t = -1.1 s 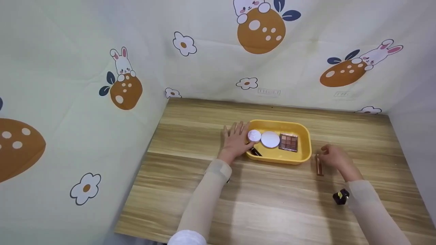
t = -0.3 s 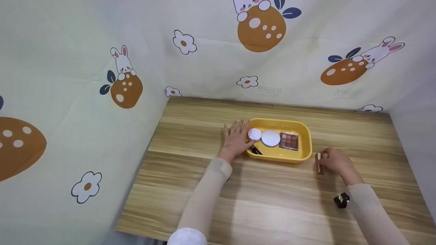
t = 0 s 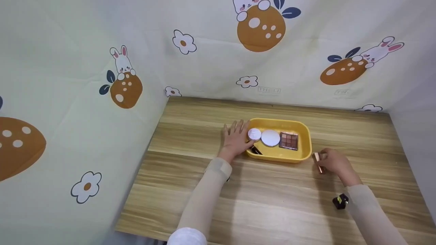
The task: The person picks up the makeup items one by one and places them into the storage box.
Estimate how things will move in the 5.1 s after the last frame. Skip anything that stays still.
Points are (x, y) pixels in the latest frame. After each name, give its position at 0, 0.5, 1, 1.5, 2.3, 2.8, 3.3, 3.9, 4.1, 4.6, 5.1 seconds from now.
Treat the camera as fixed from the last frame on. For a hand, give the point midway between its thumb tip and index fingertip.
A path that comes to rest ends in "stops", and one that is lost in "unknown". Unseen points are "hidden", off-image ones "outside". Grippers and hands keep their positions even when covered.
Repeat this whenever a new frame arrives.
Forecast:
rose-gold lipstick tube: (319, 163) (318, 163) (319, 164) (320, 164) (326, 157) (325, 150) (320, 142) (308, 139) (302, 138) (287, 140) (278, 145)
right hand: (317, 160) (313, 163) (314, 164) (314, 164) (320, 157) (321, 151) (315, 143) (303, 139) (297, 139) (283, 141) (273, 146)

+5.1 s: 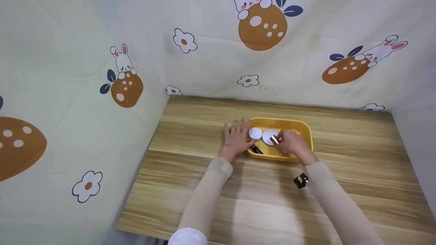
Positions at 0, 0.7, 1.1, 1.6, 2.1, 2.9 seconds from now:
rose-gold lipstick tube: (279, 144) (265, 149) (264, 149) (264, 149) (264, 147) (261, 148)
right hand: (274, 145) (262, 149) stops

